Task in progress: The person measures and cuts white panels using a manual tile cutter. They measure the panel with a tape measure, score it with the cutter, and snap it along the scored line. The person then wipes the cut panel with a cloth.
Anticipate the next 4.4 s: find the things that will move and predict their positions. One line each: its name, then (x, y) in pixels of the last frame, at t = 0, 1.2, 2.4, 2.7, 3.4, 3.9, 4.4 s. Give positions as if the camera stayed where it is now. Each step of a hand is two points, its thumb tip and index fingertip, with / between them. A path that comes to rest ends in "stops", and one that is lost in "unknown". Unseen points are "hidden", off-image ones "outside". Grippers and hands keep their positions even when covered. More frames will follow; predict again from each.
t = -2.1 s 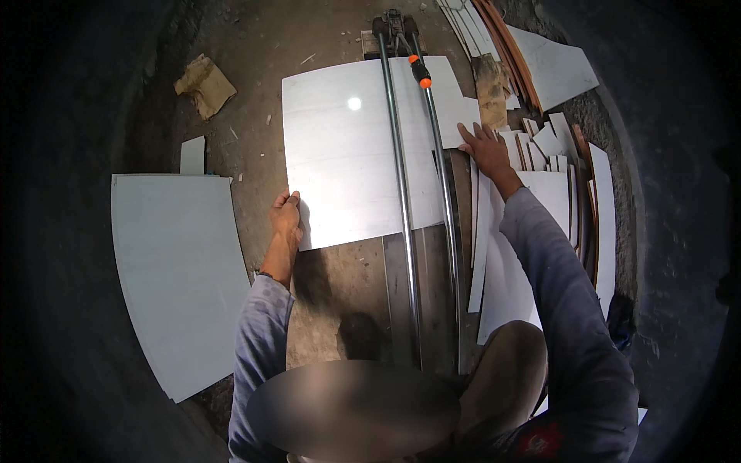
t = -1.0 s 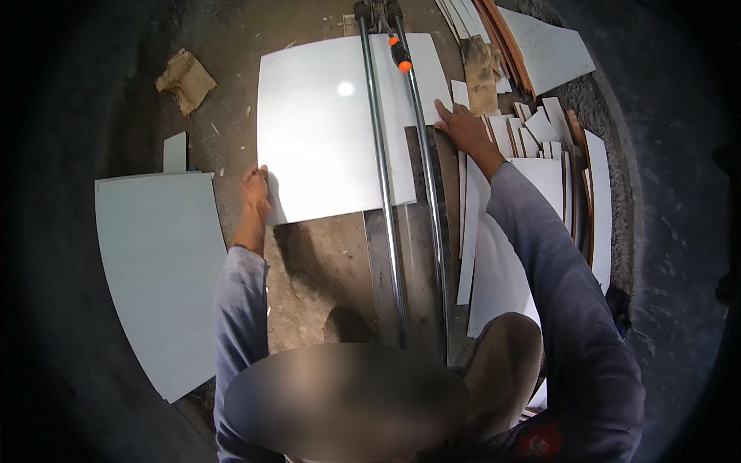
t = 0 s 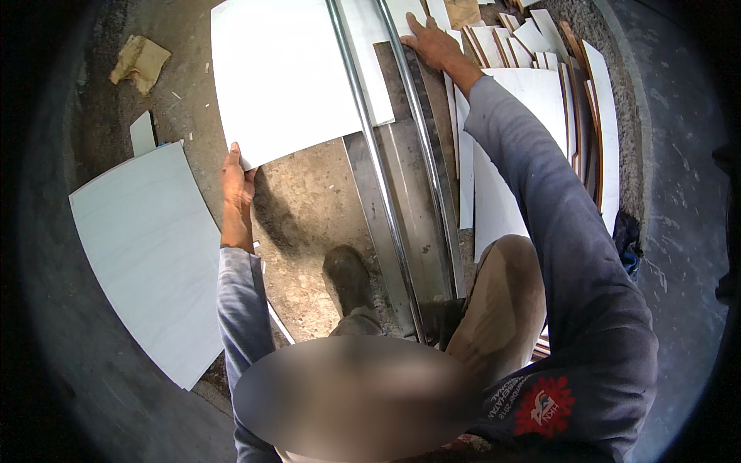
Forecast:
tile cutter slider with orange and black handle: outside outside outside outside (441, 228) (437, 230) (442, 225)
left hand: (233, 144)/(244, 143) (236, 144)/(243, 140) (227, 153)/(240, 147) (229, 154)/(243, 148) (227, 152)/(235, 145) (397, 42)/(380, 35) (394, 36)/(394, 38)
right hand: (404, 37)/(409, 13) (404, 41)/(412, 15) outside outside (439, 248)/(441, 233) (433, 248)/(439, 226) (440, 242)/(444, 220)

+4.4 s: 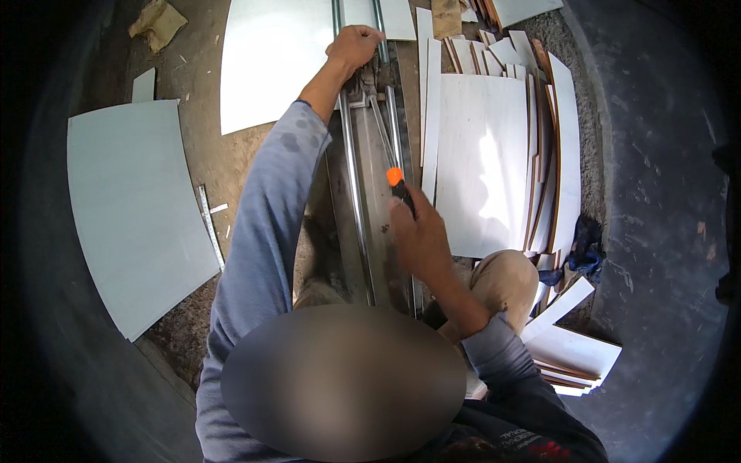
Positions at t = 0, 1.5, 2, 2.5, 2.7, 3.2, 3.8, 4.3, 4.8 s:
tile cutter slider with orange and black handle: (401, 192) (395, 197) (393, 199) (393, 200) (393, 200) (393, 200) (394, 201) (390, 156) (376, 11)
left hand: (382, 34)/(382, 37) (232, 114)/(227, 120) (232, 114)/(226, 121) (234, 116)/(227, 122) (250, 113)/(228, 118) (278, 123)/(231, 104) (277, 123)/(229, 108) (278, 125)/(231, 118) (280, 128)/(233, 122)
right hand: (396, 202)/(403, 189) (388, 206)/(391, 206) (385, 208)/(389, 206) (384, 210)/(390, 203) (384, 209)/(389, 206) (383, 209)/(390, 204) (385, 211)/(391, 208) (381, 164)/(396, 141) (365, 4)/outside

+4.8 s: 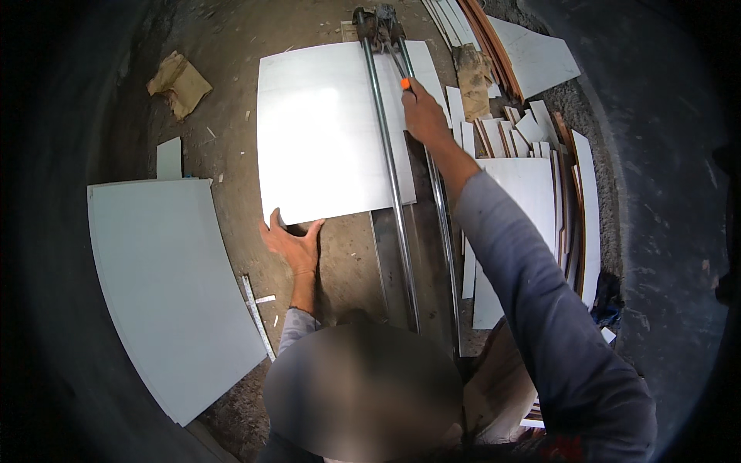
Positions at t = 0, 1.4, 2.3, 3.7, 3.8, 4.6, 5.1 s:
tile cutter slider with orange and black handle: (410, 94) (424, 185) (435, 282) (434, 292) (433, 297) (401, 85) (412, 69)
right hand: (408, 94)/(414, 80) (429, 199)/(435, 175) (438, 304)/(452, 274) (436, 312)/(447, 282) (432, 314)/(446, 284) (399, 85)/(406, 74) (403, 63)/(411, 63)

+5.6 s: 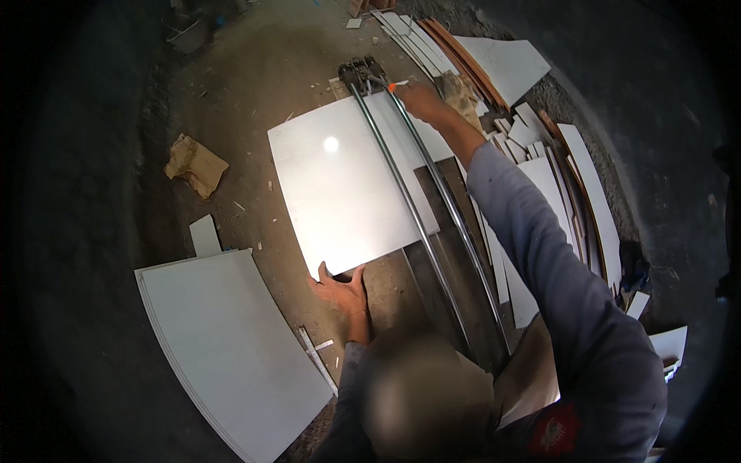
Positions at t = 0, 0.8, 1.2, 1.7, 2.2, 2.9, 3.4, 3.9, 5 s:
small rectangular white tile piece: hidden hidden hidden (408, 137) (408, 137) (414, 124) (439, 129) (462, 148) (467, 154)
tile cutter slider with orange and black handle: (401, 91) (401, 99) (399, 113) (396, 92) (405, 102) (402, 108) stops
left hand: (364, 266)/(319, 265) (361, 263)/(318, 263) (359, 263)/(317, 263) (359, 262)/(317, 263) (359, 263)/(317, 264) (361, 264)/(318, 265) (361, 264)/(318, 264) (360, 263)/(318, 263) (300, 264)/(297, 274)
right hand: (392, 88)/(402, 93) (390, 100)/(396, 110) (390, 110)/(399, 123) (382, 90)/(381, 91) (386, 92)/(389, 108) (435, 138)/(450, 141) (470, 142)/(470, 143) (490, 169)/(492, 170) (391, 263)/(389, 269)

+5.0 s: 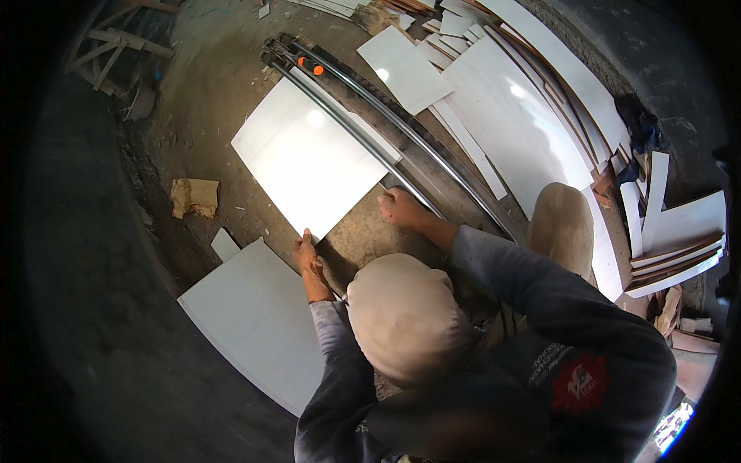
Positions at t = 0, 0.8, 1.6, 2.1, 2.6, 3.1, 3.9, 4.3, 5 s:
large white tile: (313, 150) (300, 178) (306, 177) (310, 188) (317, 188) (353, 214) (356, 210) (359, 212) (349, 242)
left hand: (306, 231)/(308, 240) (271, 267)/(278, 257) (297, 262)/(304, 257) (310, 277)/(318, 273) (355, 299)/(361, 295) (361, 383)/(364, 372) outside (528, 404)/(517, 394) (474, 452)/(459, 443)
right hand: (376, 198)/(380, 203) (362, 205)/(352, 213) (357, 185)/(351, 183) (361, 203)/(354, 201) (366, 192)/(379, 205) (386, 218)/(395, 226) (379, 212)/(375, 199) (392, 216)/(377, 199) (379, 263)/(365, 230)

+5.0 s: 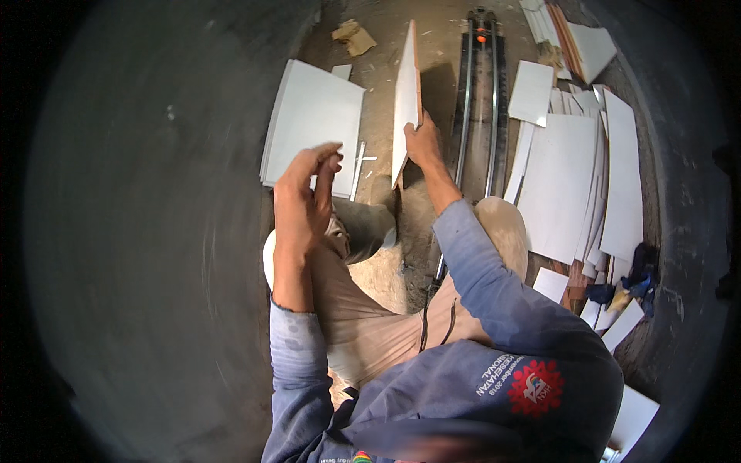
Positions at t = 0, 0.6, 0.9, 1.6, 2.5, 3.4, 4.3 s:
large white tile: (408, 102) (381, 110) (384, 92) (373, 108) (364, 129) (323, 153) (245, 209)
left hand: (336, 158)/(339, 149) (379, 108)/(371, 122) (376, 70)/(371, 83) (371, 93)/(366, 99) (332, 133)/(326, 118) (307, 95)/(293, 90) (218, 156)/(204, 174)
right hand: (408, 123)/(420, 110) (383, 145)/(389, 121) (382, 155)/(394, 128) (367, 187)/(379, 151) (348, 114)/(358, 104) (332, 128)/(339, 112) (236, 172)/(256, 172)

